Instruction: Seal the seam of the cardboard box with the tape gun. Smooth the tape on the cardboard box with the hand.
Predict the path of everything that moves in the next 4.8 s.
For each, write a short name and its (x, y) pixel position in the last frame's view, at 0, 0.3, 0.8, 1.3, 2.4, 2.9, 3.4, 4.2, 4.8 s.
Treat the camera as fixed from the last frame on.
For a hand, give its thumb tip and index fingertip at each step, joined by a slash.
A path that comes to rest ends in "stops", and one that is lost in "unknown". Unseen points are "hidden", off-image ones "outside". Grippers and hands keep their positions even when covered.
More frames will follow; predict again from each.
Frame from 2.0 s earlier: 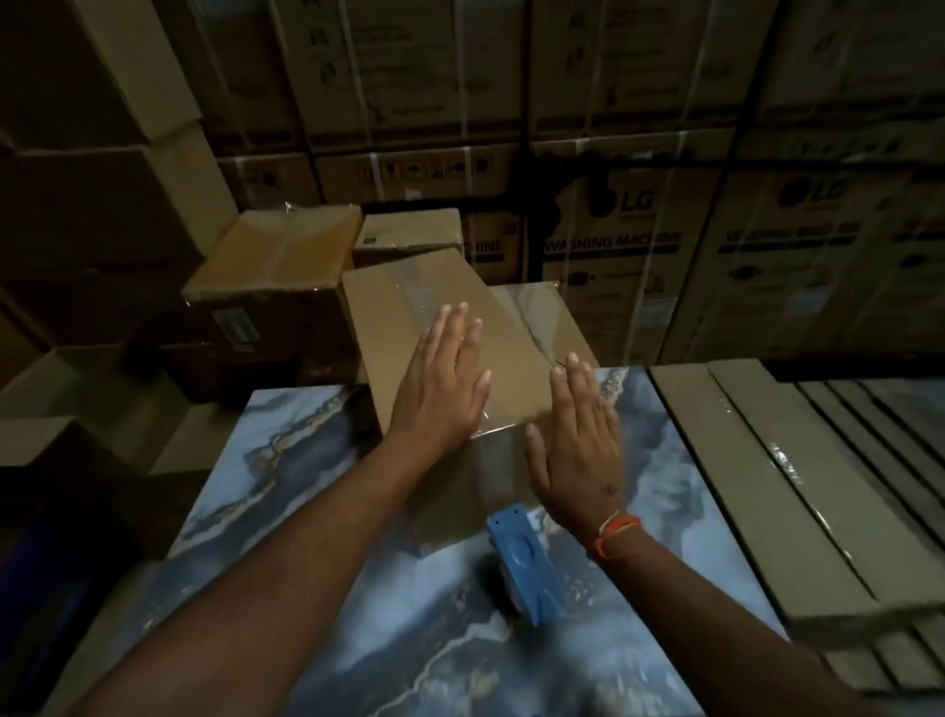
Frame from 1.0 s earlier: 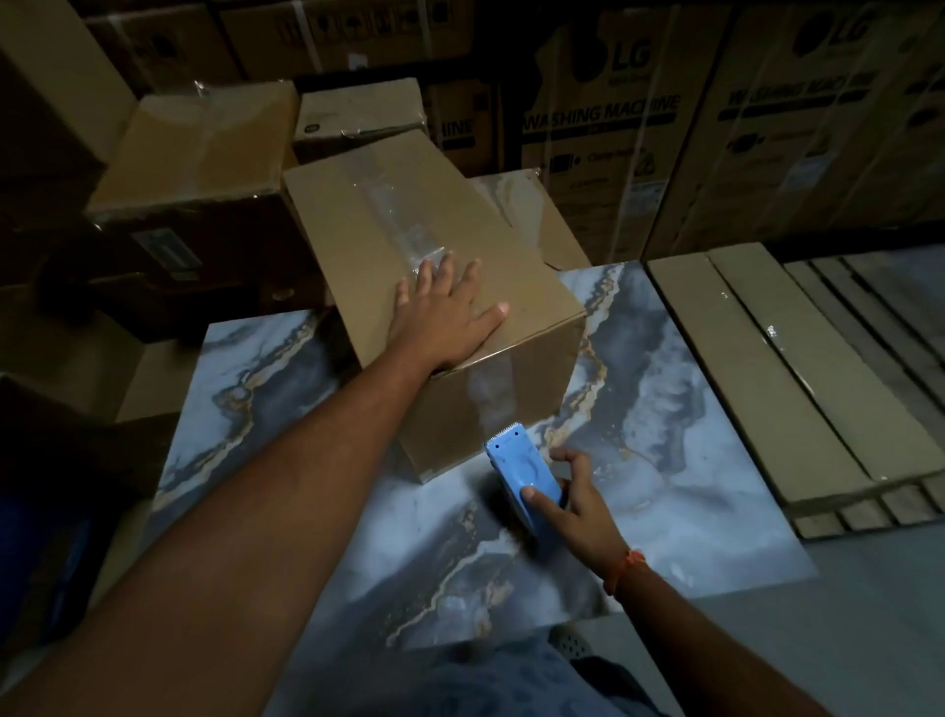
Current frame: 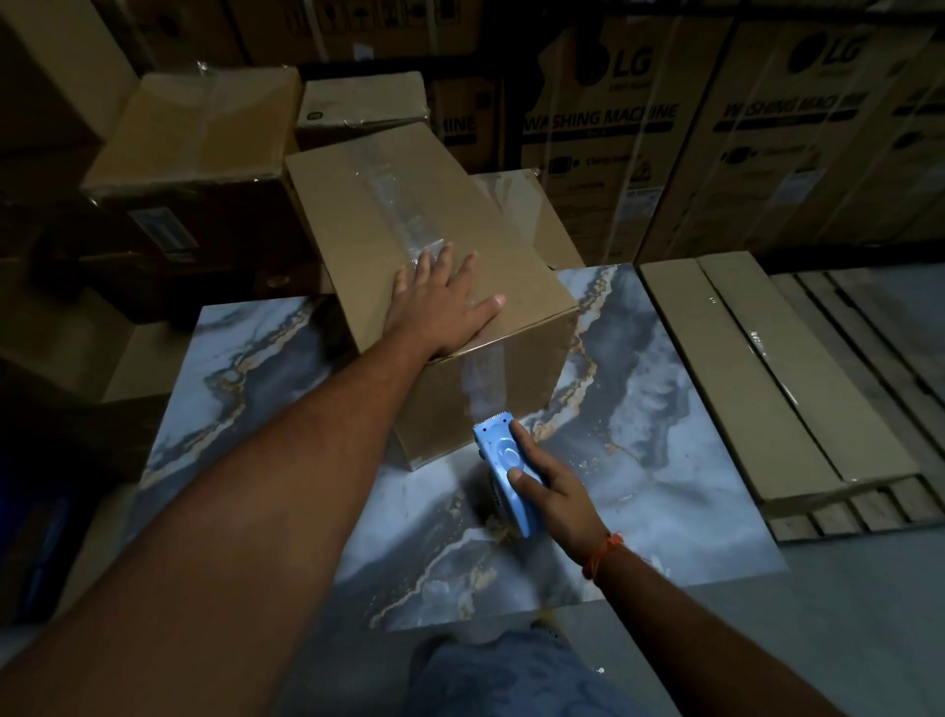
taped brown cardboard box: (434, 288) (434, 288) (434, 288) (434, 288) (434, 288) (434, 288) (412, 280) (411, 281) (424, 284)
blue tape gun: (506, 472) (505, 470) (500, 458) (541, 475) (621, 467) stops
left hand: (499, 294)/(471, 249) (499, 293)/(471, 248) (499, 295)/(472, 250) (498, 295)/(471, 251) (478, 284)/(477, 239) (470, 281)/(469, 235) (446, 272)/(450, 229) (467, 292)/(452, 244) (469, 297)/(456, 251)
right hand: (513, 475)/(514, 430) (510, 470)/(514, 426) (499, 443)/(506, 409) (545, 475)/(555, 426) (489, 431)/(535, 390) (449, 403)/(497, 401) (423, 352)/(458, 318) (428, 406)/(484, 390) (434, 423)/(482, 386)

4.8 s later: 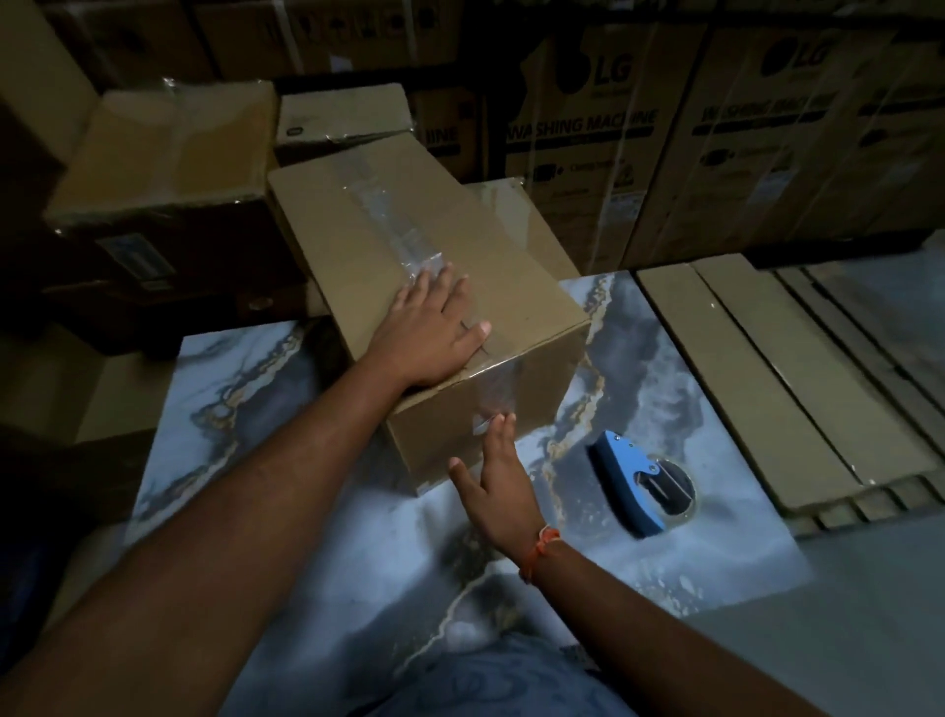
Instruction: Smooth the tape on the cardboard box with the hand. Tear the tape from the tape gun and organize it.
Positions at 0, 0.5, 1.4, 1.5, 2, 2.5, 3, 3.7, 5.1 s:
blue tape gun: (644, 483) (644, 483) (623, 475) (618, 471) (606, 474) (604, 479) (613, 487) (603, 495) (580, 498)
left hand: (483, 320)/(464, 272) (504, 356)/(472, 321) (638, 489)/(646, 468) (629, 486)/(639, 466) (615, 486)/(631, 465) (622, 492)/(632, 473) (631, 503)/(648, 484) (615, 513)/(630, 493) (596, 537)/(619, 526)
right hand: (453, 457)/(499, 411) (563, 500)/(548, 447) (639, 524)/(644, 512) (635, 524)/(637, 506) (670, 459)/(659, 427) (634, 450)/(622, 451) (645, 435)/(620, 419) (650, 457)/(604, 431) (628, 500)/(621, 501)

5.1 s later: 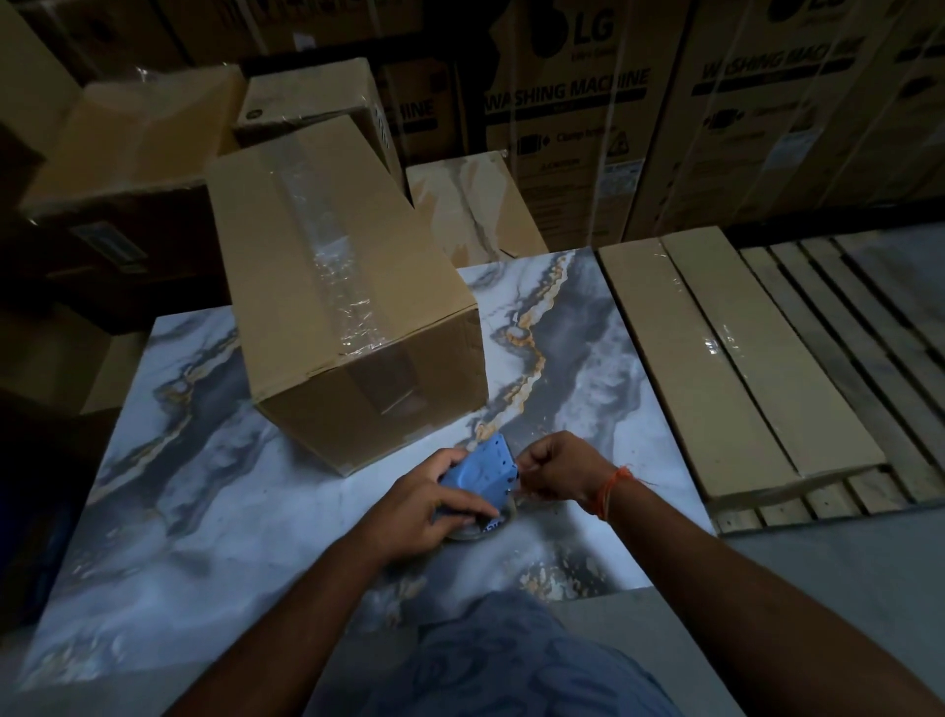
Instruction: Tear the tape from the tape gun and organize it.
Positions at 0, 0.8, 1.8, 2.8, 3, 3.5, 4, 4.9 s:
blue tape gun: (481, 479) (464, 479) (489, 495) (476, 511) stops
left hand: (477, 517)/(498, 507) (449, 521)/(469, 514) (480, 503)/(490, 479) (489, 476)/(496, 471) (488, 467)/(496, 465) (483, 467)/(491, 445) (486, 469)/(481, 475) (479, 489)/(495, 485)
right hand: (528, 482)/(517, 483) (566, 452)/(561, 443) (578, 434)/(571, 401) (511, 498)/(486, 436) (516, 488)/(531, 458) (506, 496)/(504, 500) (502, 495)/(494, 512) (505, 489)/(505, 496)

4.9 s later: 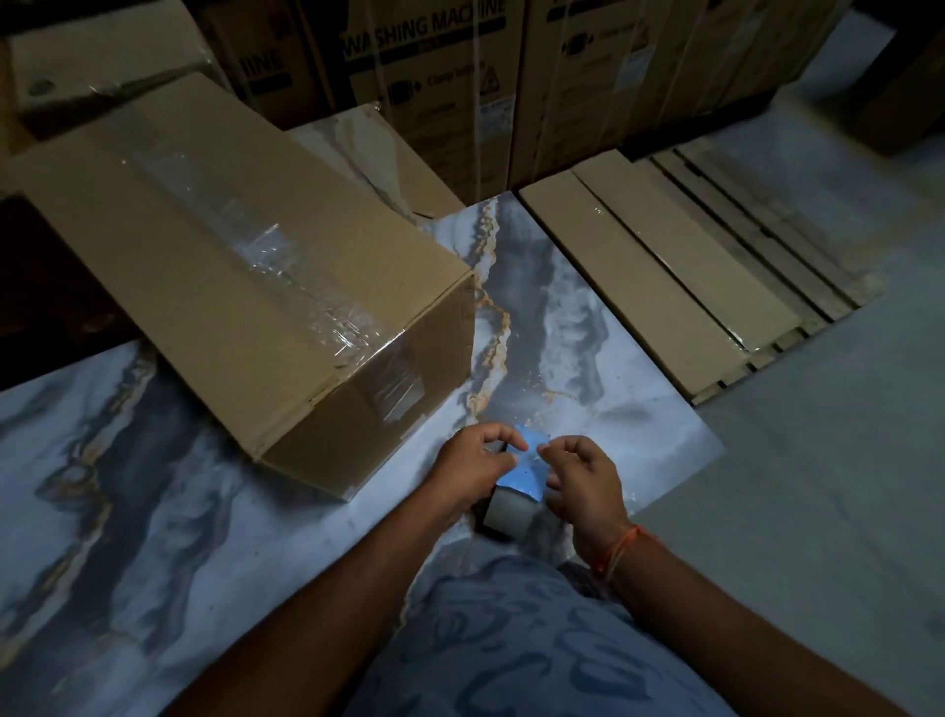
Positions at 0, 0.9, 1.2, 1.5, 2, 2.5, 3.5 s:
blue tape gun: (518, 482) (519, 478) (518, 479) (521, 479) (528, 439) (532, 413) (548, 407)
left hand: (509, 461)/(525, 451) (516, 452)/(523, 452) (516, 459)/(522, 453) (519, 466)/(525, 456) (525, 448)/(528, 435) (530, 423)/(533, 407) (582, 437)/(578, 419)
right hand: (540, 452)/(544, 458) (536, 465)/(538, 473) (541, 473)/(538, 465) (541, 476)/(538, 469) (547, 453)/(543, 442) (549, 430)/(545, 415) (627, 423)/(613, 410)

